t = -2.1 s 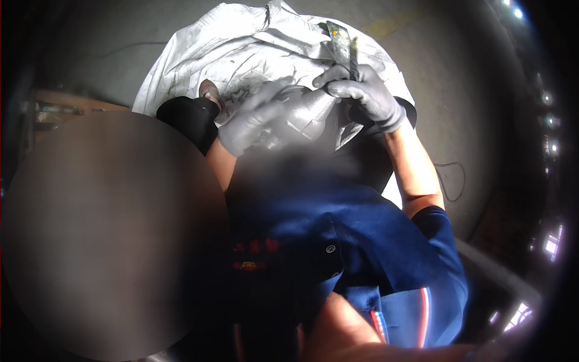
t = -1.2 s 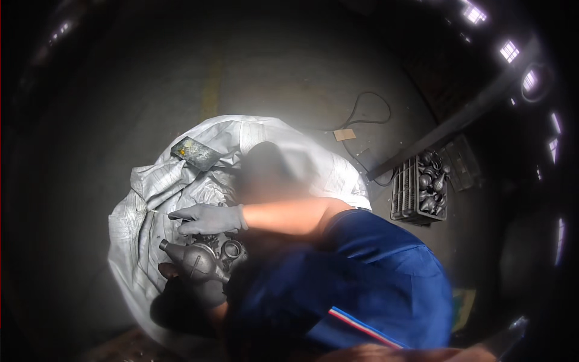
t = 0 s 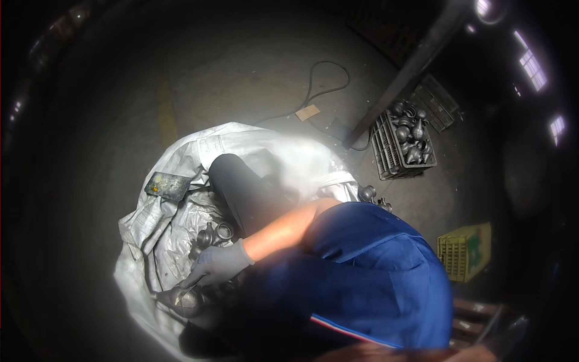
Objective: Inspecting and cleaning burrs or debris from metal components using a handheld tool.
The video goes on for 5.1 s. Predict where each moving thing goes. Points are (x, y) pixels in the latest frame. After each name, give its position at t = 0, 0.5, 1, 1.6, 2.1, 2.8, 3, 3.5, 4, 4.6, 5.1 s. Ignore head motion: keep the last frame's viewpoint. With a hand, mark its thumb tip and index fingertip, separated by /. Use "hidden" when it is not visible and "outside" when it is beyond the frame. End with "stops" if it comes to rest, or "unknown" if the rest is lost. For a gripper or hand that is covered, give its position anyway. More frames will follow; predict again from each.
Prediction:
left hand: (188, 229)/(196, 219) (181, 215)/(190, 202) (183, 319)/(181, 306) (174, 316)/(170, 305) (181, 313)/(176, 299) (181, 312)/(175, 300) (182, 313)/(176, 299) (185, 313)/(179, 296) stops
right hand: (202, 285)/(186, 286) (202, 284)/(185, 287) (204, 278)/(186, 279) (206, 282)/(189, 287) (205, 271)/(190, 280) (207, 264)/(194, 278) (213, 268)/(197, 273) (210, 279)/(196, 279) (215, 283)/(197, 289) stops

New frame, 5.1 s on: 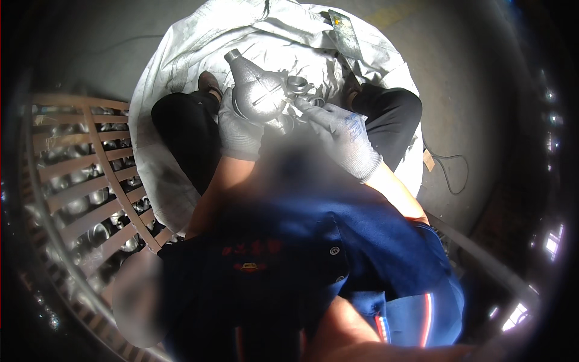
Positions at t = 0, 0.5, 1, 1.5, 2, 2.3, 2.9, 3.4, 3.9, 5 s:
flat metal scraper blade: (295, 101) (296, 99) (297, 109) (307, 101) (338, 73) (319, 55) (343, 62) (338, 65) (340, 70) (335, 72)
cast metal valve body: (259, 93) (261, 93) (262, 93) (272, 95) (278, 107) (298, 120) (298, 103) (289, 102) (287, 99) (277, 92)
left hand: (229, 90)/(248, 79) (229, 86)/(253, 73) (230, 86)/(251, 73) (243, 85)/(266, 76) (257, 91)/(281, 85) (278, 99)/(301, 91) (287, 102)/(277, 91) (258, 94)/(261, 88) (255, 98)/(257, 86) (239, 91)/(249, 90)
right hand: (315, 123)/(300, 103) (321, 119)/(310, 101) (316, 126)/(304, 109) (298, 109)/(307, 74) (311, 91)/(304, 88) (300, 74)/(289, 65) (318, 70)/(318, 71) (315, 75)/(316, 79) (318, 78)/(313, 80) (322, 81)/(319, 104)

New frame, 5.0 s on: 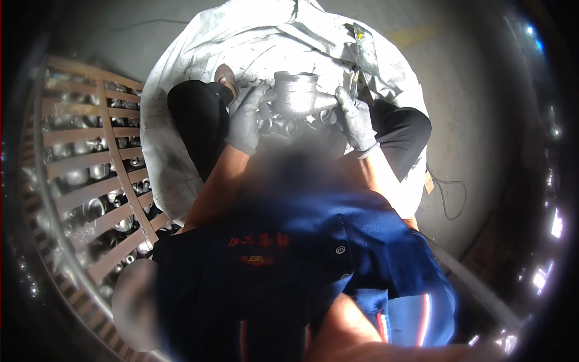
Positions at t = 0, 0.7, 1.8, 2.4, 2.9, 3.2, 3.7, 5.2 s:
flat metal scraper blade: (354, 83) (345, 79) (310, 107) (307, 108) (308, 112) (308, 111) (340, 112) (337, 109)
cast metal valve body: (296, 95) (276, 92) (284, 98) (283, 101) (281, 100) (280, 99) (285, 102) (124, 90)
left hand: (259, 88)/(268, 88) (242, 95)/(248, 85) (278, 114)/(286, 97) (282, 118)/(287, 102) (287, 116)/(289, 97) (287, 115)/(289, 98) (278, 111)/(283, 95) (127, 108)/(119, 81)
right hand: (340, 91)/(335, 112) (326, 87)/(318, 97) (330, 124)/(320, 105) (329, 125)/(310, 109) (330, 126)/(322, 118) (331, 124)/(322, 116) (341, 127)/(332, 115) (340, 121)/(332, 117)

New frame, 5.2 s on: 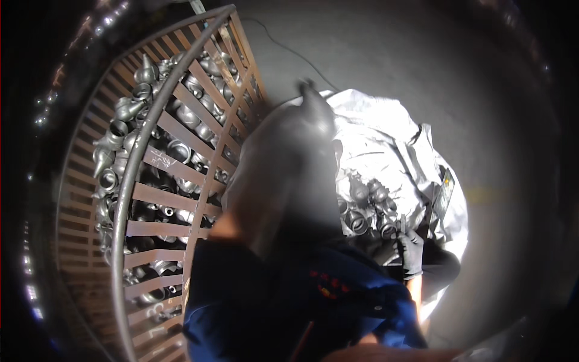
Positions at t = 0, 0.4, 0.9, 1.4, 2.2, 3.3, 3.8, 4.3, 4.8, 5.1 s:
flat metal scraper blade: (404, 226) (398, 220) (438, 206) (442, 210) (432, 213) (434, 227) (433, 290) (423, 339) (434, 312) (440, 293)
cast metal valve body: (315, 113) (93, 82) hidden hidden hidden hidden hidden hidden hidden hidden
cast metal valve body: hidden hidden hidden (357, 229) (393, 223) (403, 213) (400, 216) (431, 309) (338, 356) hidden
left hand: (311, 127)/(313, 103) (97, 87)/(93, 84) (256, 62)/(264, 54) (365, 246)/(370, 239) (381, 217)/(383, 212) (393, 195)/(392, 203) (379, 184)/(385, 182) (408, 183)/(412, 186) (366, 176)/(366, 181) (359, 187)/(360, 185)
right hand: (401, 236)/(397, 230) (398, 228)/(393, 223) (431, 225)/(432, 213) (439, 221)/(434, 217) (426, 216)/(423, 212) (422, 223)/(416, 218) (420, 230)/(406, 232) (421, 329)/(416, 322) (338, 361)/(337, 357) outside/(355, 361)

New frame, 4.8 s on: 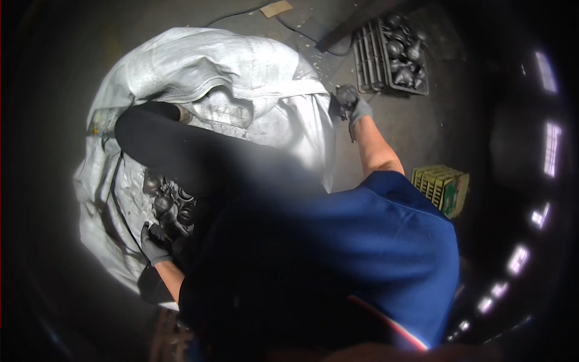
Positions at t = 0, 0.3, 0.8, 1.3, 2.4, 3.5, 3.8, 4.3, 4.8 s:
flat metal scraper blade: (208, 74) (178, 89) (137, 116) (133, 139) (97, 193) (109, 176) (109, 197) (107, 203) (97, 217)
cast metal valve body: hidden hidden (193, 187) (176, 178) (138, 223) (135, 221) (139, 228) stops
left hand: (145, 229)/(149, 224) (158, 219)/(157, 214) (209, 186)/(203, 177) (177, 182)/(178, 178) (148, 235)/(135, 220) (137, 250)/(131, 245) (137, 249)/(135, 242) (142, 241)/(144, 232) (144, 236)/(142, 223)
right hand: (353, 94)/(347, 96) (348, 79)/(345, 79) (151, 121)/(138, 117) (146, 136)/(131, 137) (116, 211)/(116, 206) (124, 192)/(127, 188) (123, 209)/(124, 206) (125, 218)/(131, 212) (120, 232)/(114, 224)

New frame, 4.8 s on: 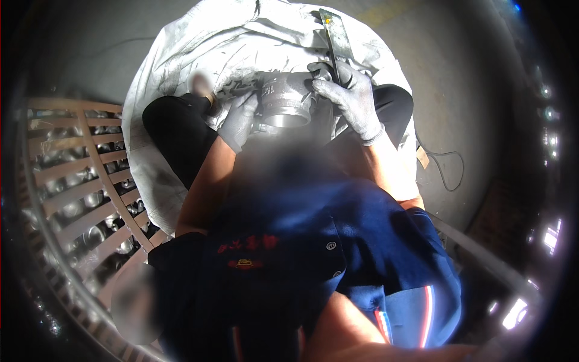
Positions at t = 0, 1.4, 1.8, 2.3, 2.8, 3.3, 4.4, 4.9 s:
flat metal scraper blade: (332, 54) (325, 42) (318, 52) (283, 100) (288, 101) (283, 101) (285, 105) (282, 100)
cast metal valve body: (285, 96) (297, 102) (290, 102) (266, 87) (264, 90) (260, 88) stops
left hand: (255, 93)/(264, 88) (259, 102)/(265, 90) (281, 123)/(292, 105) (268, 112)/(277, 87) (269, 114)/(275, 91) stops
right hand: (314, 83)/(312, 71) (310, 65)/(307, 68) (312, 64)/(308, 58) (314, 122)/(299, 98) (324, 126)/(295, 103) (316, 122)/(296, 102) (320, 123)/(303, 109) (321, 122)/(301, 104)

